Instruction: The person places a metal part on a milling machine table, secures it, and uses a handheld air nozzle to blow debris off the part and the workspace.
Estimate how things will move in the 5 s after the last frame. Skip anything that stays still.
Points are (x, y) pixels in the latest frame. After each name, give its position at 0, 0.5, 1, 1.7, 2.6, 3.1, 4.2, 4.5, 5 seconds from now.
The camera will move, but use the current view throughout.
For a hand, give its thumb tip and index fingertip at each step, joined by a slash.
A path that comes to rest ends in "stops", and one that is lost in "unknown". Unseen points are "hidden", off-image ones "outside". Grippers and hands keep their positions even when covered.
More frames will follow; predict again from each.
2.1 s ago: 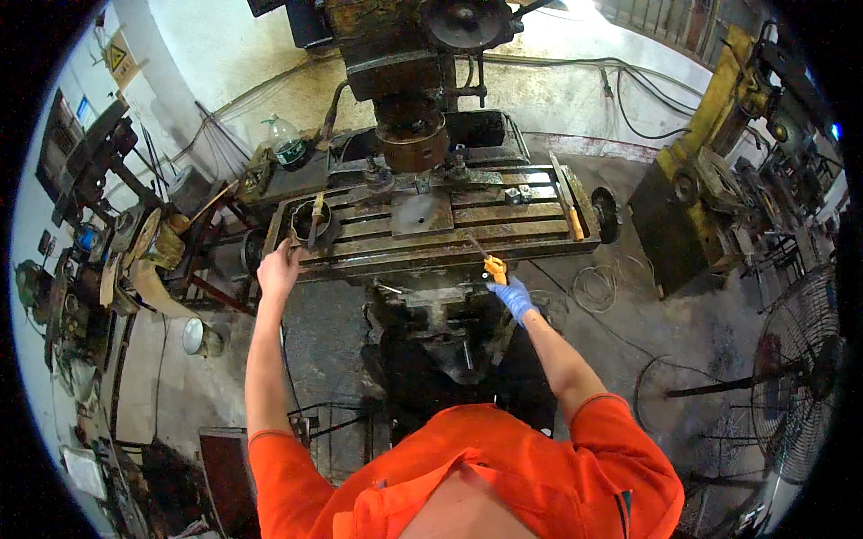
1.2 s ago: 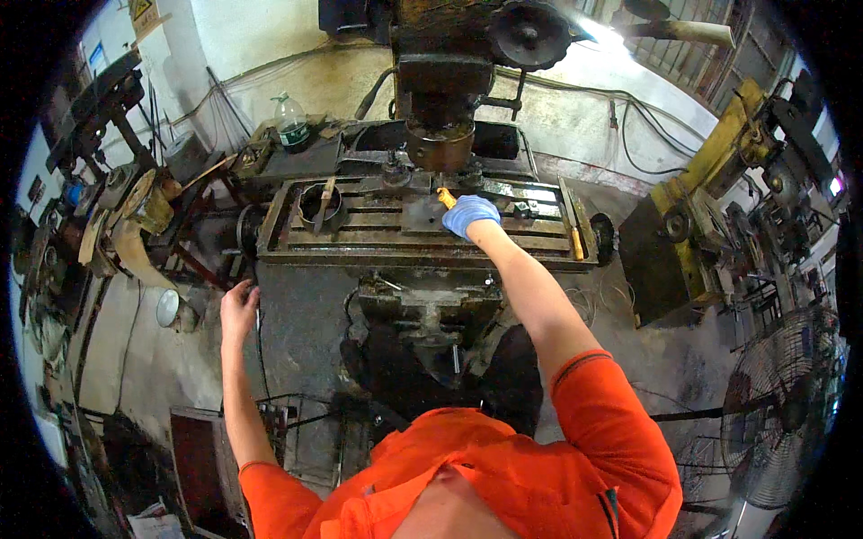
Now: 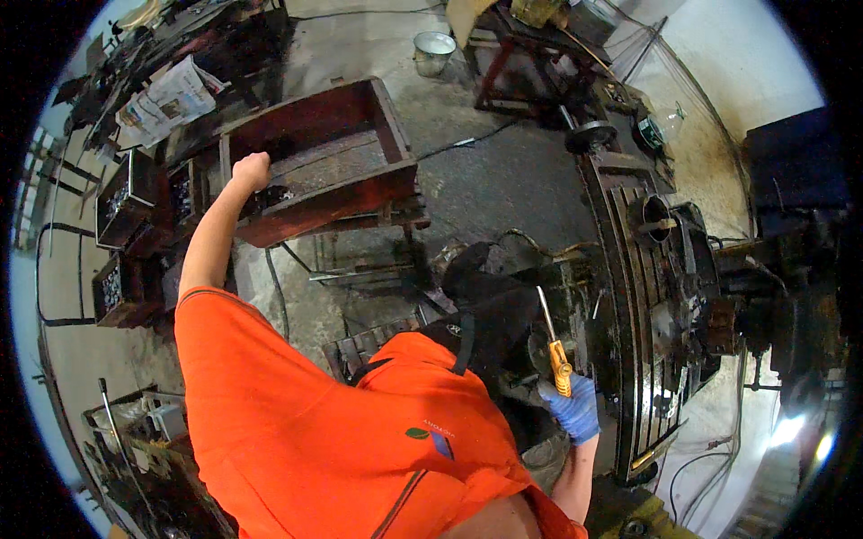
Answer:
yellow air blow gun: (557, 354) (563, 359) (565, 356) (570, 362) (579, 375) (634, 415) (652, 409) (620, 395) (622, 401)
small metal block: hidden hidden hidden hidden (401, 97) (646, 301) (676, 324) (675, 319) (687, 322)
left hand: (262, 170)/(261, 165) (268, 173)/(264, 172) (263, 172)/(260, 168) (264, 177)/(261, 168) (386, 94)/(383, 83) (636, 255)/(633, 261) (660, 312)/(670, 306) (653, 309)/(664, 302) (670, 318)/(678, 311)
right hand: (540, 389)/(548, 386) (537, 389)/(547, 382) (531, 387)/(541, 375) (534, 387)/(547, 383) (538, 389)/(548, 384) (589, 415)/(592, 407) (622, 405)/(623, 402) (598, 394)/(597, 401) (588, 447)/(592, 447)

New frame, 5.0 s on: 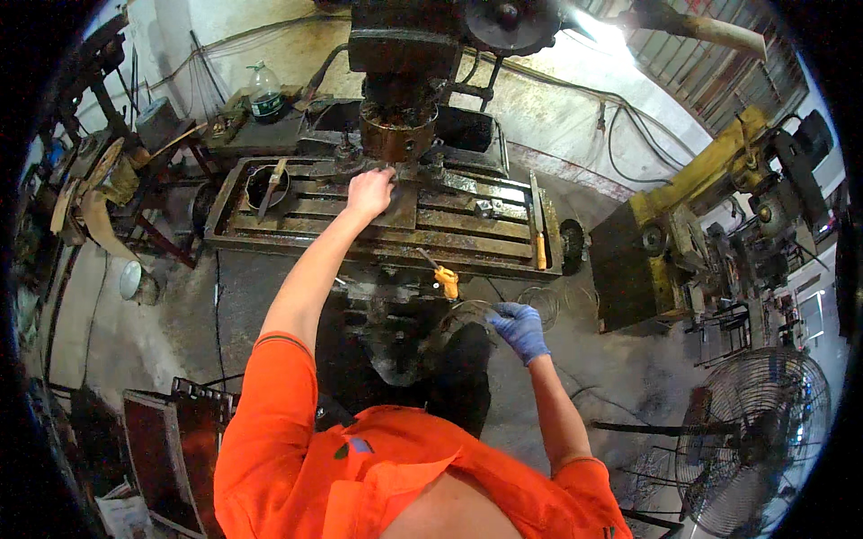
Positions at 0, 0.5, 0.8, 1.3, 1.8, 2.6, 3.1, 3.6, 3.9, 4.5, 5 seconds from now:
long machine feed lever: (694, 27) (694, 27) (649, 109) (624, 140) (617, 143) (597, 151) (598, 148) (615, 138) (633, 125) (683, 49) (683, 49)
small metal block: hidden hidden hidden hidden hidden hidden hidden hidden hidden (178, 312) (236, 274)
left hand: (392, 186)/(390, 173) (384, 182)/(369, 173) (388, 183)/(373, 178) (394, 181)/(375, 180) (355, 200)/(352, 182) (166, 438)/(157, 435) (171, 474)/(181, 463) (166, 472)/(176, 461) (149, 456)/(159, 447) (164, 299)/(170, 296) (229, 261)/(234, 266)
right hand: (487, 318)/(494, 309) (766, 94)/(752, 48) (718, 181)/(701, 155) (681, 214)/(664, 181) (678, 214)/(649, 202) (646, 228)/(622, 223) (650, 223)/(630, 199) (677, 210)/(656, 187) (713, 181)/(686, 152) (591, 241)/(584, 237) (441, 287)/(450, 279)

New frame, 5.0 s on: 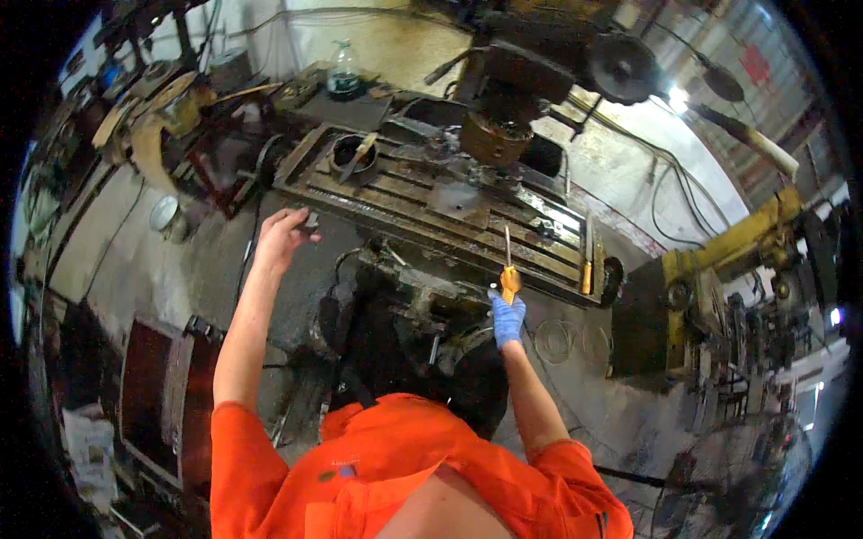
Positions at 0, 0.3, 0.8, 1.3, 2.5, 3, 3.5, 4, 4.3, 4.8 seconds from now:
yellow air blow gun: (510, 276) (521, 255) (487, 208) (546, 259) (501, 281) stops
small oil brush: (357, 156) (357, 156) (357, 156) (357, 156) (357, 156) (357, 156) (357, 156) (360, 151) (418, 166) (457, 171)
long machine feed lever: (739, 131) (739, 131) (739, 131) (739, 131) (739, 131) (694, 181) (689, 179) (687, 184) (686, 186) (679, 193)
small metal block: (310, 222) (328, 220) (356, 233) (457, 185) (469, 174) stops
left hand: (302, 209)/(305, 216) (320, 212)/(319, 217) (357, 217)/(354, 225) (461, 188)/(448, 180) (467, 180)/(457, 166) (466, 184)/(452, 177) (436, 172)/(432, 154) (355, 177)/(353, 157) (403, 172)/(401, 168) (448, 175)/(448, 169)
right hand: (489, 291)/(497, 287) (510, 278)/(530, 272) (484, 225)/(497, 230) (534, 287)/(538, 286) (679, 224)/(679, 220) (746, 262)/(728, 236) (737, 257)/(714, 232) (736, 261)/(713, 239) (730, 258)/(705, 259) (721, 268)/(696, 252)

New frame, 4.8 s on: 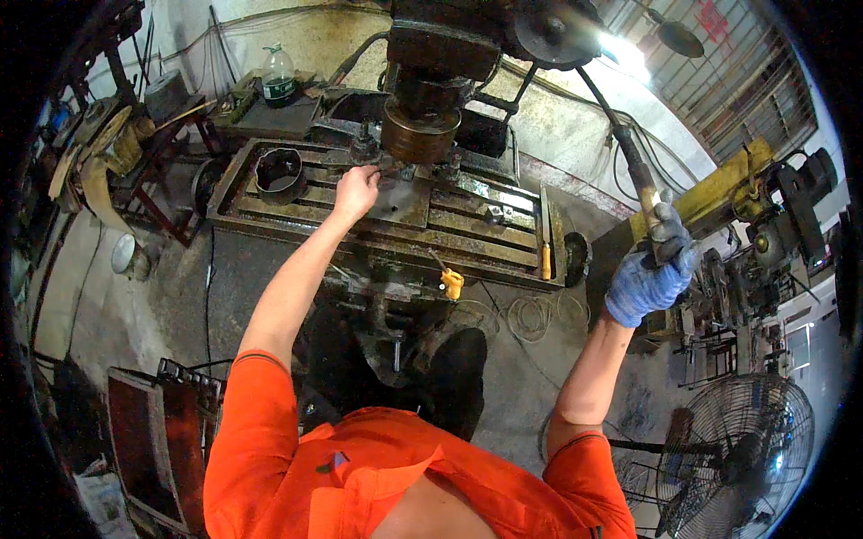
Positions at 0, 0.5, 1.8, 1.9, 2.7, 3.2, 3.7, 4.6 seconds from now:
yellow air blow gun: (450, 279) (450, 279) (450, 279) (450, 279) (450, 279) (450, 279) (449, 273) (429, 239)
small oil brush: (387, 168) (395, 191) (397, 180) (396, 180) (390, 172) (287, 164) (284, 173) (284, 173)
long machine feed lever: (635, 162) (625, 169) (647, 156) (649, 154) hidden hidden (722, 71) (722, 71)
left hand: (378, 174)/(377, 169) (374, 194)/(375, 190) (372, 190)/(368, 185) (371, 190)/(368, 184) (367, 180)/(366, 176) (284, 191)/(276, 180) (224, 242)/(216, 231) (215, 303)/(214, 296)
right hand: (694, 249)/(661, 231) (676, 255)/(644, 236) (687, 214)/(690, 195) (691, 211)/(693, 192) unknown

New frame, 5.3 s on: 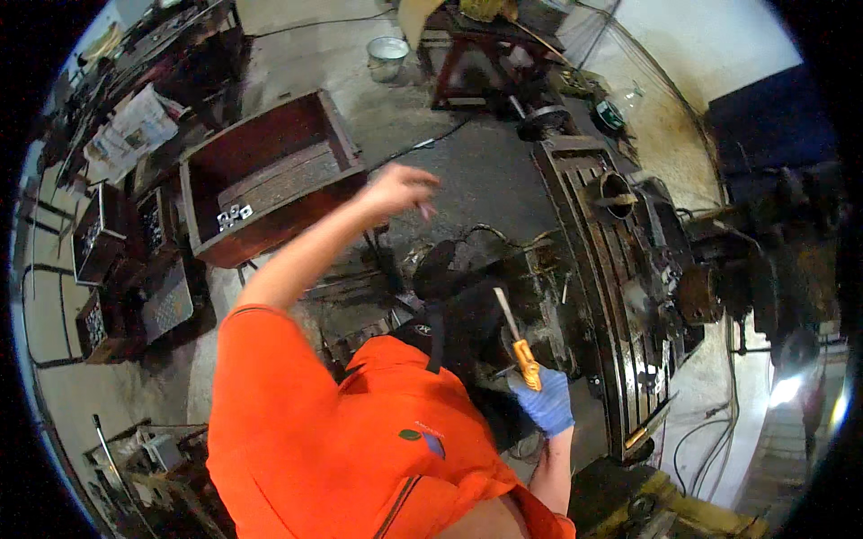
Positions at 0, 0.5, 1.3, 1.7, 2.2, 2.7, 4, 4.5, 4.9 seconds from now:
yellow air blow gun: (522, 353) (526, 349) (538, 359) (539, 339) (636, 375) (622, 381) stops
small metal block: hidden hidden hidden (357, 118) (574, 259) (612, 297) (653, 279) (654, 292) (660, 296)
left hand: (427, 195)/(439, 188) (251, 210)/(244, 197) (262, 199)/(259, 188) (347, 114)/(359, 106) (561, 246)/(567, 246) (601, 288)/(602, 281) (640, 280)/(644, 260) (646, 292)/(645, 274) (643, 267)/(648, 258)
right hand: (511, 375)/(518, 374) (515, 375)/(524, 374) (516, 380)/(527, 377) (509, 354)/(524, 349) (577, 374)/(580, 384) (586, 371)/(591, 375) unknown

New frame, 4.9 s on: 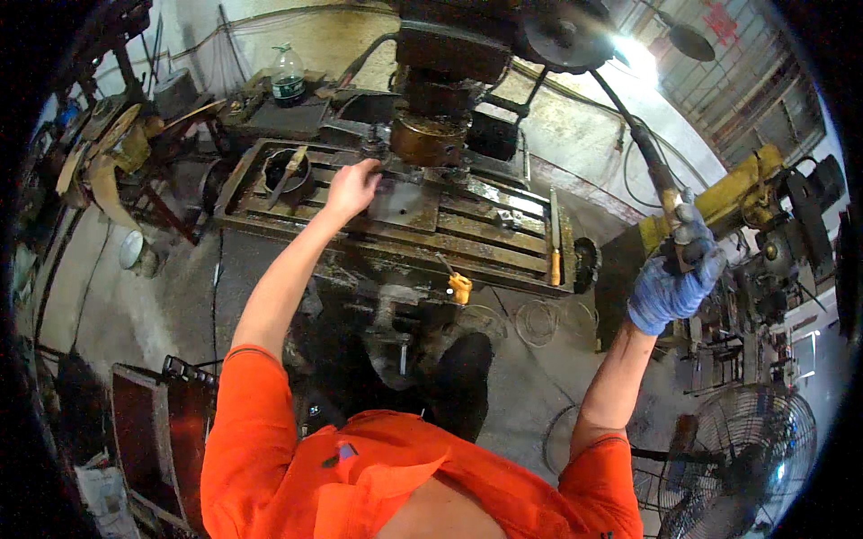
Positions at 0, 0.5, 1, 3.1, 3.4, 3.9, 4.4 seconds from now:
yellow air blow gun: (458, 283) (458, 283) (458, 283) (458, 283) (451, 281) (457, 275) (446, 241)
long machine feed lever: (654, 162) (647, 173) (632, 177) hidden hidden hidden (728, 83)
small metal block: hidden hidden hidden (227, 309) (197, 306) (179, 342) (183, 346)
left hand: (375, 175)/(373, 164) (253, 236)/(254, 222) (284, 253)/(286, 241) (234, 315)/(232, 303) (203, 313)/(200, 302) (181, 346)/(178, 338) (189, 350)/(183, 339)
right hand: (718, 258)/(686, 244) (696, 260)/(664, 255) (673, 261)/(649, 235) (634, 231)/(638, 223) (460, 291)/(464, 292) (438, 294)/(444, 291) (452, 270)/(472, 256)

